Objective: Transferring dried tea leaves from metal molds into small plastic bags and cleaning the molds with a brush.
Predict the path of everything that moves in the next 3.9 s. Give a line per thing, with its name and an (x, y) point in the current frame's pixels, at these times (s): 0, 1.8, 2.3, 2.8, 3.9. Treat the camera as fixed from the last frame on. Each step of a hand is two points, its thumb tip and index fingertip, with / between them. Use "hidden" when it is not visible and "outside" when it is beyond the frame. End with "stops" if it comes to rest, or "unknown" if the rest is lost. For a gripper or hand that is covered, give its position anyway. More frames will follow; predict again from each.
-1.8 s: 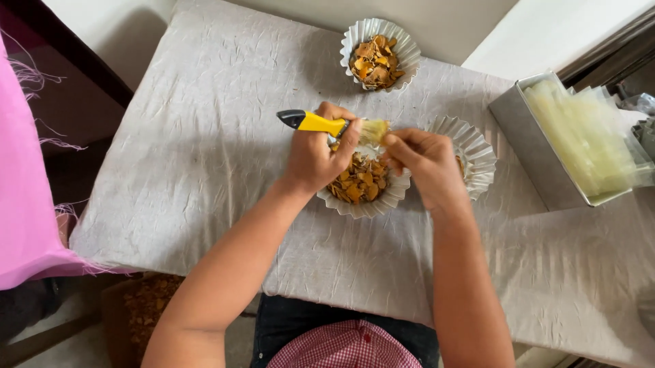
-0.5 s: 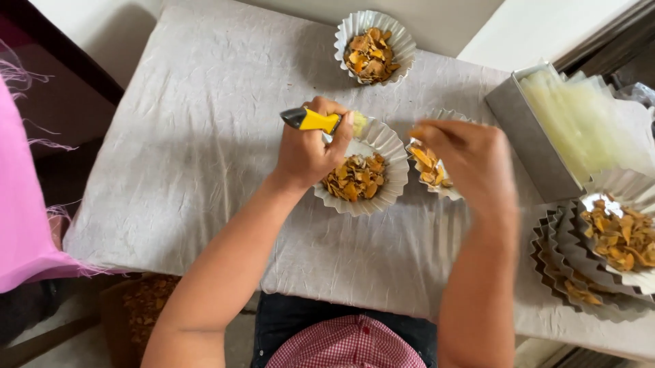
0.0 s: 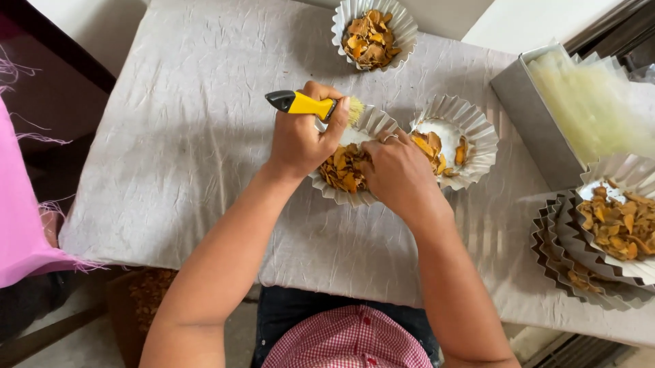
yellow-handled brush: (317, 106) (371, 131) (389, 126) (387, 131) (387, 131)
fluted metal mold with dried slices: (622, 217) hidden (624, 216) (643, 199) (271, 11)
fluted metal mold with dried slices: hidden hidden hidden outside (637, 239)
left hand: (348, 102)/(340, 103) (387, 149)/(352, 122) (400, 134)/(374, 130) (502, 218)/(514, 192) (285, 61)/(285, 50)

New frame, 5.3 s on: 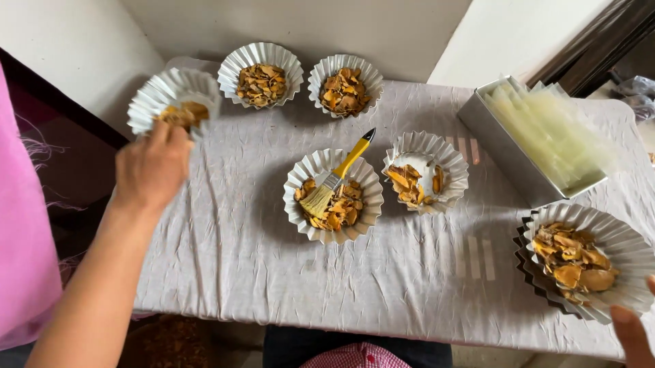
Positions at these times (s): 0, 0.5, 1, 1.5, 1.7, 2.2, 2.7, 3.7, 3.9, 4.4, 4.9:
fluted metal mold with dried slices: (175, 105) (198, 58) stops
fluted metal mold with dried slices: (589, 258) (597, 258) (593, 238) (366, 220) (230, 144) (171, 119) (164, 123) stops
fluted metal mold with dried slices: hidden hidden hidden (589, 263) (589, 263) (585, 260) (565, 241) (251, 154) stops
fluted metal mold with dried slices: hidden hidden hidden hidden hidden hidden hidden (567, 263) (569, 260) (499, 243) (220, 240)
left hand: (192, 140)/(176, 132) (200, 93)/(201, 70) (333, 169)/(347, 167) (333, 261)/(334, 257) (234, 189)/(227, 177) (209, 159)/(195, 143) (336, 229)/(354, 222) (259, 191)/(262, 182) (250, 193)/(257, 179) (328, 266)/(349, 262) (245, 291)/(240, 300)

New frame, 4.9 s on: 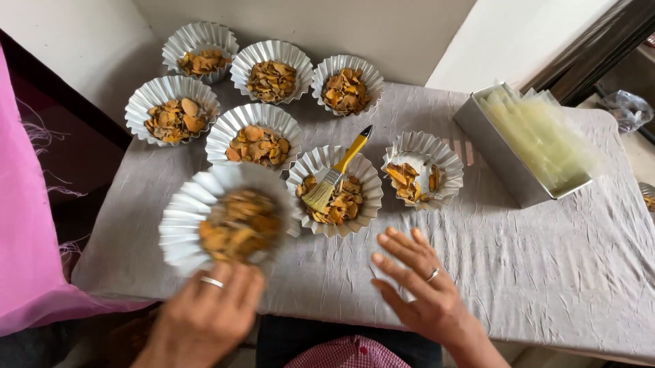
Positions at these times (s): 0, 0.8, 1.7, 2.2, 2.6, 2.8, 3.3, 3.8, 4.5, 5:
yellow-handled brush: (337, 170) (337, 170) (341, 166) (334, 145) (335, 139) (330, 136) (329, 162) (326, 163) (323, 173) (322, 162)
small fluted metal mold with a few slices: (423, 171) (423, 171) (421, 171) (451, 179) stops
fluted metal mold with dried slices: (229, 222) (138, 199) stops
left hand: (250, 272)/(245, 282) (203, 228)/(176, 226) (342, 184)/(328, 177) (344, 155)/(327, 166) (345, 151)/(330, 163) (340, 149)/(331, 161) (358, 164)/(349, 162) (351, 163)/(340, 159) (351, 165)/(344, 162) (346, 162)/(337, 159)
right hand: (373, 283)/(376, 258) (416, 246)/(414, 226) (409, 205)/(414, 200) (445, 221)/(457, 218) (353, 199)/(356, 189) (341, 206)/(343, 195) (378, 175)/(371, 174) (426, 185)/(433, 173) (371, 172)/(369, 173) (427, 182)/(441, 182)

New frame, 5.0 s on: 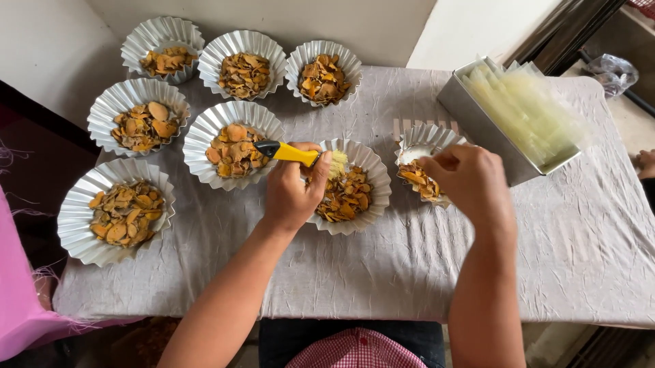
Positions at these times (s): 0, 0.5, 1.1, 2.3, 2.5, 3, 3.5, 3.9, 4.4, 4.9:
yellow-handled brush: (304, 156) (297, 153) (301, 151) (285, 159) (299, 153) (281, 150) (284, 155) (292, 156) (275, 151) (290, 167)
left hand: (329, 154)/(319, 151) (325, 149)/(314, 148) (322, 150)/(313, 150) (319, 150)/(311, 145) (326, 153)/(317, 151) (310, 145)/(303, 145) (316, 148)/(306, 146) (320, 153)/(313, 154) (306, 142)/(298, 141) (325, 156)/(317, 151)
right hand: (417, 166)/(431, 164) (339, 176)/(344, 170) (365, 157)/(367, 146) (340, 164)/(340, 161) (363, 151)/(365, 150) (408, 170)/(410, 161) (334, 177)/(338, 174) (408, 160)/(409, 154) (327, 179)/(325, 173) (349, 160)/(346, 156)

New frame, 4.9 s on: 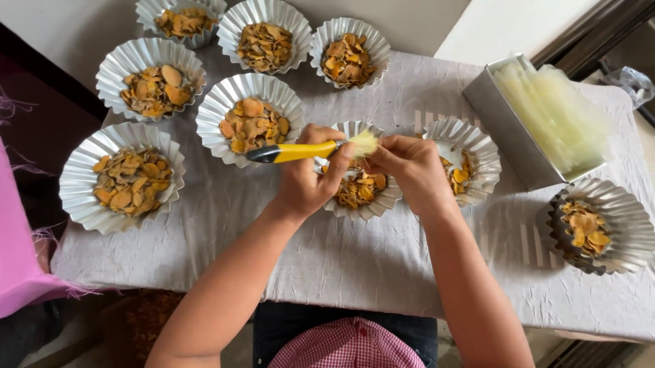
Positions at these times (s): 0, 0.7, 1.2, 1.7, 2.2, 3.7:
yellow-handled brush: (312, 150) (317, 134) (327, 161) (335, 145) (324, 139) (315, 138)
left hand: (351, 142)/(343, 136) (349, 135)/(343, 128) (361, 152)/(358, 142) (361, 144)/(356, 132) (352, 135)/(346, 123) (347, 133)/(341, 126)
right hand: (372, 149)/(368, 145) (378, 174)/(374, 169) (384, 155)/(381, 152) (442, 169)/(445, 162) (355, 171)/(361, 159) (363, 200)/(361, 183)

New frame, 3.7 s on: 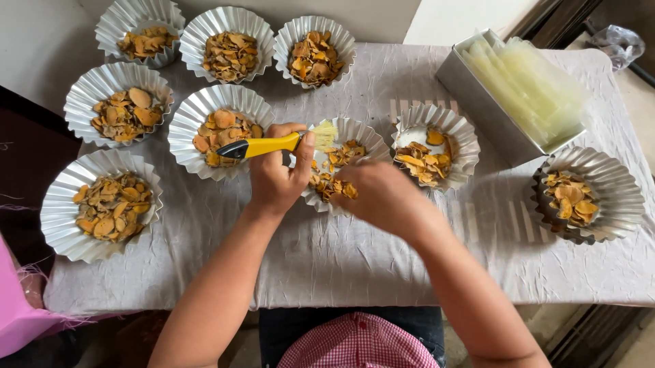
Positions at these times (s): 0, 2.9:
yellow-handled brush: (280, 143) (114, 151)
dark fluted metal mold with dried slices: (588, 195) (549, 216)
left hand: (312, 134)/(306, 128) (186, 134)/(185, 118)
right hand: (342, 197)/(340, 180) (560, 231)/(562, 212)

